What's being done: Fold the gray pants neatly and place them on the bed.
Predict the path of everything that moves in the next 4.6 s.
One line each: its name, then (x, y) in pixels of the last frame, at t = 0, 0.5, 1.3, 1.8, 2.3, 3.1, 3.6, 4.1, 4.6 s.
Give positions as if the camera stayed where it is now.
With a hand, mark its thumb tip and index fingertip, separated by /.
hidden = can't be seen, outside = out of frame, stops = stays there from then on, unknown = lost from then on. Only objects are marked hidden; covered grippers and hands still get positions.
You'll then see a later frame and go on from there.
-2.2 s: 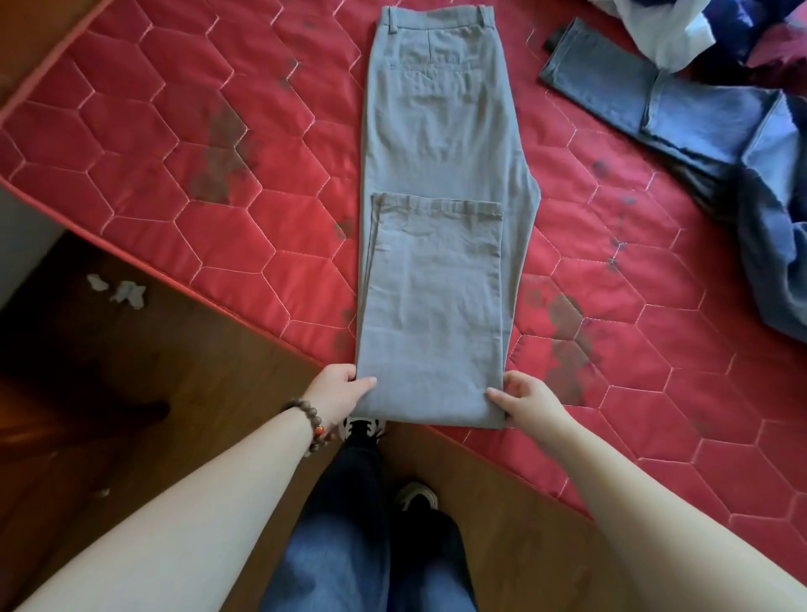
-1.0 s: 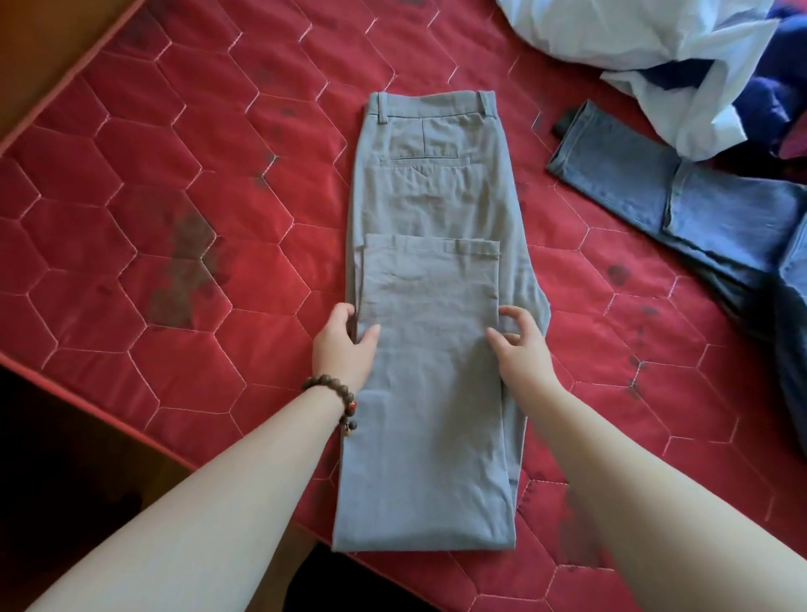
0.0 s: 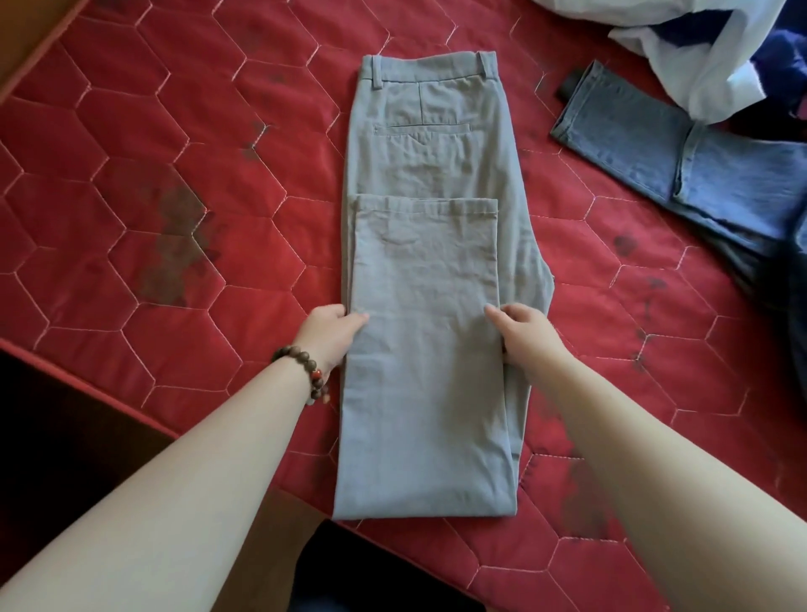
gray pants: (432, 278) (435, 298) (434, 304) (434, 304) (434, 304) (434, 304) (442, 352) (450, 295) (459, 243)
left hand: (370, 315)/(362, 325) (368, 461)/(372, 460) (422, 462)/(412, 413) (418, 360)/(414, 316) (420, 268)/(415, 220) (303, 337)/(349, 299) (344, 411)/(395, 394) (373, 319)/(374, 318) (371, 249)/(369, 256)
right hand: (483, 305)/(484, 326) (481, 468)/(480, 463) (440, 461)/(459, 411) (428, 357)/(431, 316) (428, 266)/(432, 223) (568, 367)/(540, 318) (523, 417)/(469, 404) (498, 336)/(501, 336) (527, 274)/(523, 253)

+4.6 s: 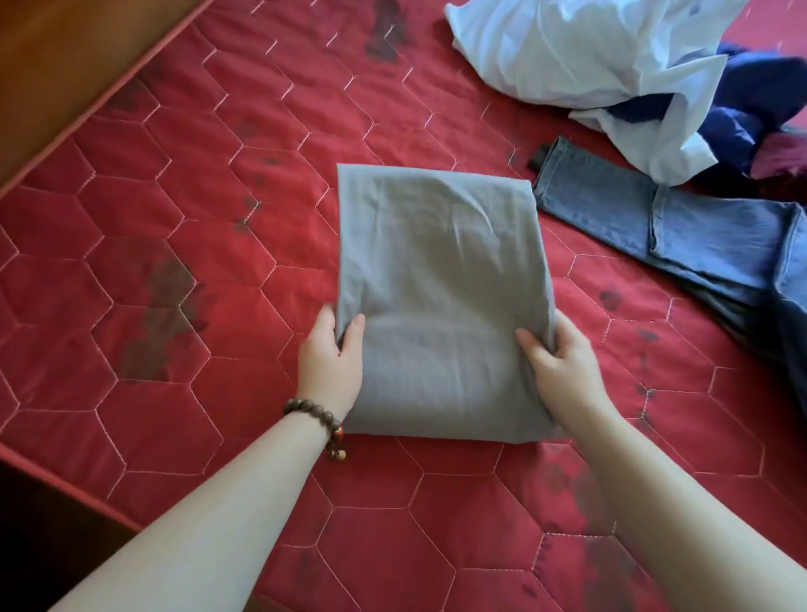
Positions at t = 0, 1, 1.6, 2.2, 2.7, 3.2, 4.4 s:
gray pants: (444, 307) (436, 296) (436, 296) (436, 296) (436, 296) (445, 335) (379, 334)
left hand: (358, 315)/(356, 321) (416, 361)/(416, 325) (413, 367)/(413, 331) (422, 373)/(417, 325) (418, 372)/(415, 323) (409, 368)/(390, 330) (393, 467)/(372, 404)
right hand: (517, 333)/(510, 313) (422, 378)/(427, 339) (426, 329)/(414, 299) (390, 278)/(375, 251) (470, 318)/(467, 282) (479, 385)/(496, 344) (533, 477)/(552, 418)

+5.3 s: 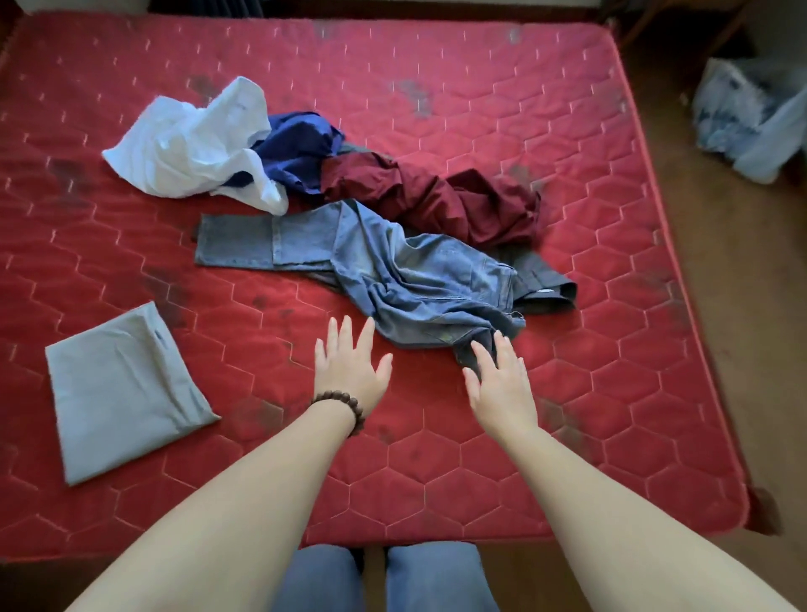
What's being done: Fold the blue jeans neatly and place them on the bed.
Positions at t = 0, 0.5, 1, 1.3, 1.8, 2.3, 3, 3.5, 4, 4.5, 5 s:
blue jeans: (393, 275) (393, 275) (393, 274) (398, 263) (417, 286) (379, 258) (561, 432) (614, 485) (645, 516) (531, 542) (561, 546)
left hand: (387, 351)/(367, 313) (467, 312)/(452, 280) (464, 320)/(464, 299) (447, 291)/(448, 284) (490, 168)/(443, 59) outside unknown
right hand: (468, 366)/(477, 340) (516, 326)/(521, 304) (501, 330)/(502, 327) (501, 297)/(509, 297) (385, 32)/(420, 72) (321, 58)/outside unknown

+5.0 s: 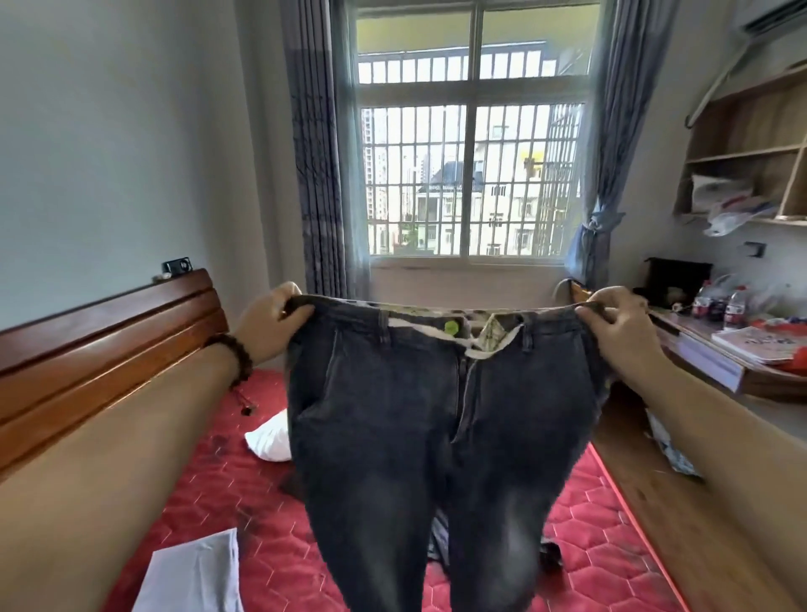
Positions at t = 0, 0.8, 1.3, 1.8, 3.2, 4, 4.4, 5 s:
blue jeans: (441, 486) (461, 505) (462, 497) (444, 496) (397, 454) outside outside outside
left hand: (314, 310)/(304, 316) (316, 324)/(318, 329) (319, 303)/(305, 313) (451, 292)/(434, 316) (363, 237)/(365, 229) (330, 311)/(334, 287) (268, 492)/(260, 471) (238, 452)/(221, 442)
right hand: (573, 311)/(580, 306) (593, 318)/(597, 310) (594, 295)/(600, 298) (451, 294)/(446, 313) (459, 397)/(465, 380) (585, 592)/(541, 514) (472, 506)/(465, 477) (341, 457)/(353, 451)

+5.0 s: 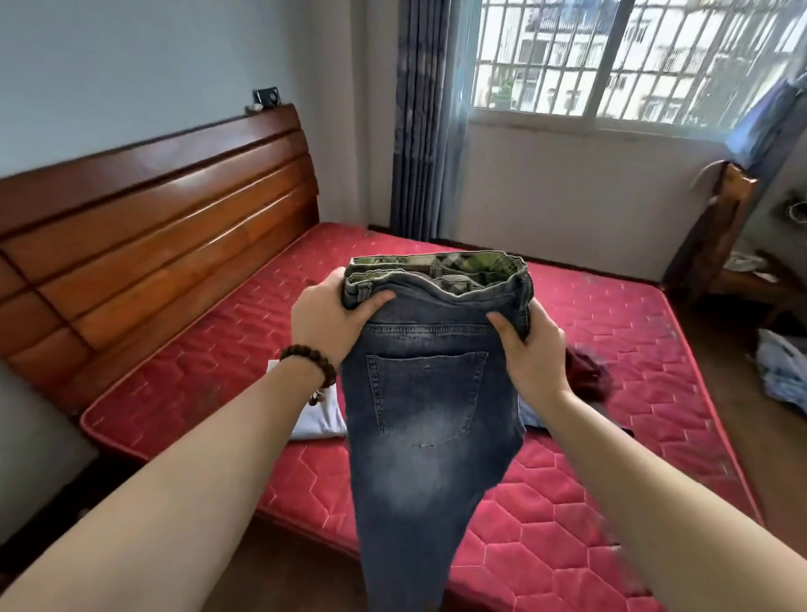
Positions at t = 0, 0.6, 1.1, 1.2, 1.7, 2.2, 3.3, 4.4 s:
blue jeans: (422, 461) (420, 381) (424, 392) (425, 397) (427, 438) (420, 436) stops
left hand: (394, 284)/(365, 273) (390, 266)/(379, 276) (404, 288)/(393, 294) (406, 294)/(396, 301) (401, 342)/(395, 350) (405, 338)/(401, 331) (408, 448)/(404, 434) (375, 544)/(368, 517)
right hand: (493, 310)/(502, 307) (452, 283)/(457, 287) (448, 300)/(456, 306) (448, 306)/(454, 312) (443, 345)/(449, 350) (438, 343)/(447, 333) (414, 444)/(423, 431) (407, 547)/(431, 528)

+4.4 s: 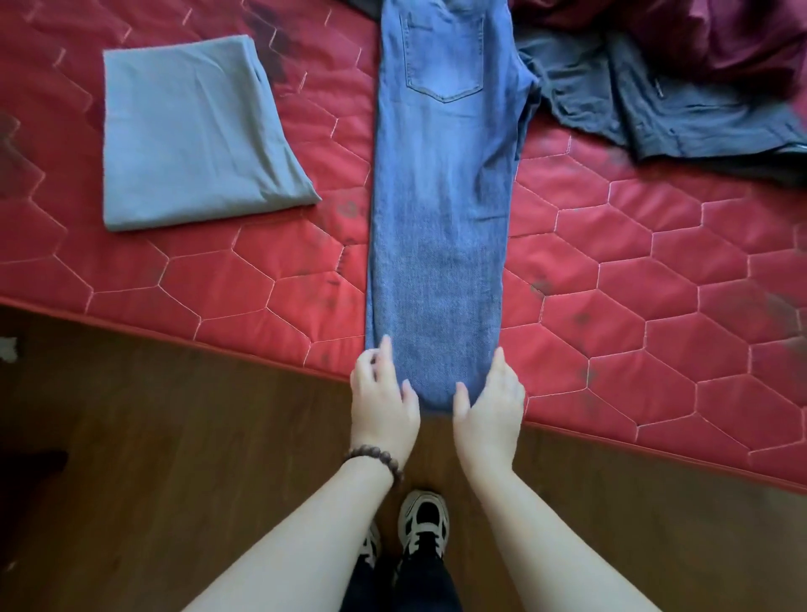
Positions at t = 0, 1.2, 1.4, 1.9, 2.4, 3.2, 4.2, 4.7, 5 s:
blue jeans: (441, 196) (463, 201) (461, 199) (454, 199) (454, 199) (471, 206) (455, 205) (443, 219) (448, 197)
left hand: (405, 384)/(385, 342) (395, 345)/(375, 334) (383, 340)/(372, 353) (421, 246)/(417, 212) (413, 403)/(398, 361) (490, 361)/(483, 349) (404, 391)/(415, 387) (392, 411)/(389, 415) (380, 316)/(386, 317)
right hand: (461, 382)/(502, 349) (458, 350)/(484, 351) (479, 354)/(486, 370) (433, 249)/(438, 218) (441, 399)/(449, 367) (563, 334)/(563, 338) (486, 377)/(477, 391) (460, 430)/(457, 430) (480, 345)/(474, 355)

